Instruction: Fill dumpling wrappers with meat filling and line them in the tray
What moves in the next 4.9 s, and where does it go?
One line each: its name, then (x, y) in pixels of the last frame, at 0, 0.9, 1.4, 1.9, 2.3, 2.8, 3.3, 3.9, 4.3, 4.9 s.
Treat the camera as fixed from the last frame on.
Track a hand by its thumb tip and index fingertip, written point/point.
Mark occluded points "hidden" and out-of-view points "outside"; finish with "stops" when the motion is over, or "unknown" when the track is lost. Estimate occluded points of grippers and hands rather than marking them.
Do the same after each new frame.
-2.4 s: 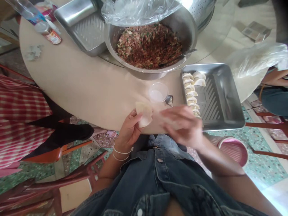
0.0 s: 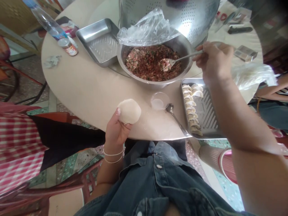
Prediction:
round dumpling wrapper: (129, 111) (157, 109) (160, 114) (159, 116) (150, 114) (139, 110) (148, 107) (142, 110) (144, 110) (143, 112)
long metal spoon: (187, 57) (175, 120) (190, 118) (198, 71) (179, 73) stops
left hand: (119, 107)/(124, 102) (145, 103)/(155, 102) (148, 107)/(161, 104) (147, 109)/(160, 105) (138, 110)/(147, 102) (128, 108)/(137, 99) (137, 104)/(148, 95) (132, 108)/(139, 98) (132, 108)/(142, 100) (130, 108)/(141, 104)
right hand: (203, 45)/(198, 49) (197, 140)/(190, 140) (227, 138)/(219, 126) (227, 72)/(209, 69) (181, 76)/(184, 65) (154, 109)/(159, 106) (160, 138)/(153, 111) (160, 105)/(160, 103) (160, 116)/(153, 102) (158, 104)/(162, 105)

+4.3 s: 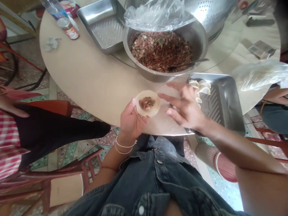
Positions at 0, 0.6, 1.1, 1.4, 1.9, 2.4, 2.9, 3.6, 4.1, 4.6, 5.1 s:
round dumpling wrapper: (148, 103) (146, 105) (154, 108) (149, 106) (152, 105) (157, 106) (148, 105) (153, 109) (162, 116) (163, 117) (165, 120)
left hand: (135, 99)/(147, 92) (133, 99)/(146, 96) (141, 100)/(161, 97) (132, 99)/(153, 95) (129, 98)/(155, 97) (135, 98)/(160, 95) (127, 97)/(149, 91) (135, 98)/(157, 94) (142, 101)/(165, 100) (148, 102)/(171, 103) (157, 113)/(176, 111)
right hand: (165, 110)/(158, 95) (164, 97)/(166, 100) (158, 121)/(150, 102) (169, 98)/(162, 97) (157, 124)/(150, 104) (160, 138)/(152, 121) (170, 100)/(168, 100) (164, 136)/(155, 122) (177, 124)/(168, 106) (169, 129)/(166, 131) (169, 122)/(170, 117)

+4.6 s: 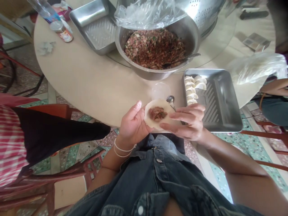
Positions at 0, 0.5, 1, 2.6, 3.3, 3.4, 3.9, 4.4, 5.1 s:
round dumpling wrapper: (158, 114) (159, 117) (160, 104) (160, 107) (161, 112) (160, 112) (155, 115) (163, 106) (157, 105)
left hand: (142, 100)/(165, 100) (151, 110)/(170, 107) (144, 105)/(163, 94) (173, 123)/(158, 95) unknown
right hand: (165, 125)/(161, 127) (164, 118)/(165, 114) (169, 106)/(169, 103) (163, 108)/(161, 106) (164, 110)/(158, 108) (163, 110)/(158, 108) (163, 118)/(156, 109) (157, 134)/(164, 98) (153, 128)/(164, 100)

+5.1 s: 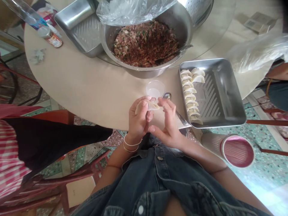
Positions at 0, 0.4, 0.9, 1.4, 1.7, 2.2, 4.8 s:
round dumpling wrapper: (151, 106) (152, 109) (159, 113) (159, 114) (163, 116) (198, 86) (196, 84)
clear plastic bag of wrappers: (259, 53) (259, 53) (259, 53) (259, 53) (259, 53) (259, 53) (271, 42)
left hand: (146, 100)/(153, 100) (150, 105)/(154, 107) (150, 106)/(155, 97) (155, 101)/(169, 101) (160, 105)/(176, 109) (156, 105)/(169, 102) (122, 104)/(125, 104)
right hand: (149, 130)/(157, 100) (151, 131)/(159, 100) (164, 110)/(161, 107) (167, 117)/(167, 113) (168, 123)/(165, 118) (202, 92)/(201, 85) (280, 31)/outside

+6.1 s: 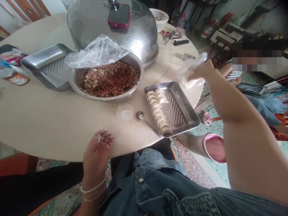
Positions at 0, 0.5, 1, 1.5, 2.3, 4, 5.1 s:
clear plastic bag of wrappers: (191, 71) (193, 71) (194, 71) (193, 71) hidden (200, 67) (190, 78)
stack of dumpling wrappers: hidden hidden hidden hidden hidden (237, 48) (115, 142)
left hand: (98, 134)/(101, 133) (99, 134)/(102, 133) (101, 135)/(103, 132) (99, 135)/(102, 134) (100, 135)/(102, 134) (111, 135)/(113, 132) (110, 141)/(113, 136)
right hand: (185, 79)/(190, 73) (189, 76)/(192, 70) (195, 69)/(198, 68) (189, 71)/(191, 69) unknown

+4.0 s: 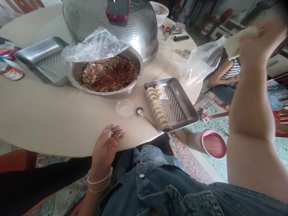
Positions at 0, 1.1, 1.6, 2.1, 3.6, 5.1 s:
clear plastic bag of wrappers: (200, 63) (190, 75) (186, 79) stops
stack of dumpling wrappers: (238, 43) (115, 137) (125, 136) (129, 135) (125, 133) (125, 131)
left hand: (111, 130)/(113, 128) (110, 136)/(113, 131) (122, 134)/(125, 128) (129, 138)/(125, 129) (128, 142)/(118, 123) (124, 144)/(126, 140)
right hand: (244, 38)/(251, 26) (193, 68)/(194, 63) (209, 97)/(202, 92) (133, 139)/(130, 130) (129, 140)/(129, 122) (130, 137)/(130, 136)

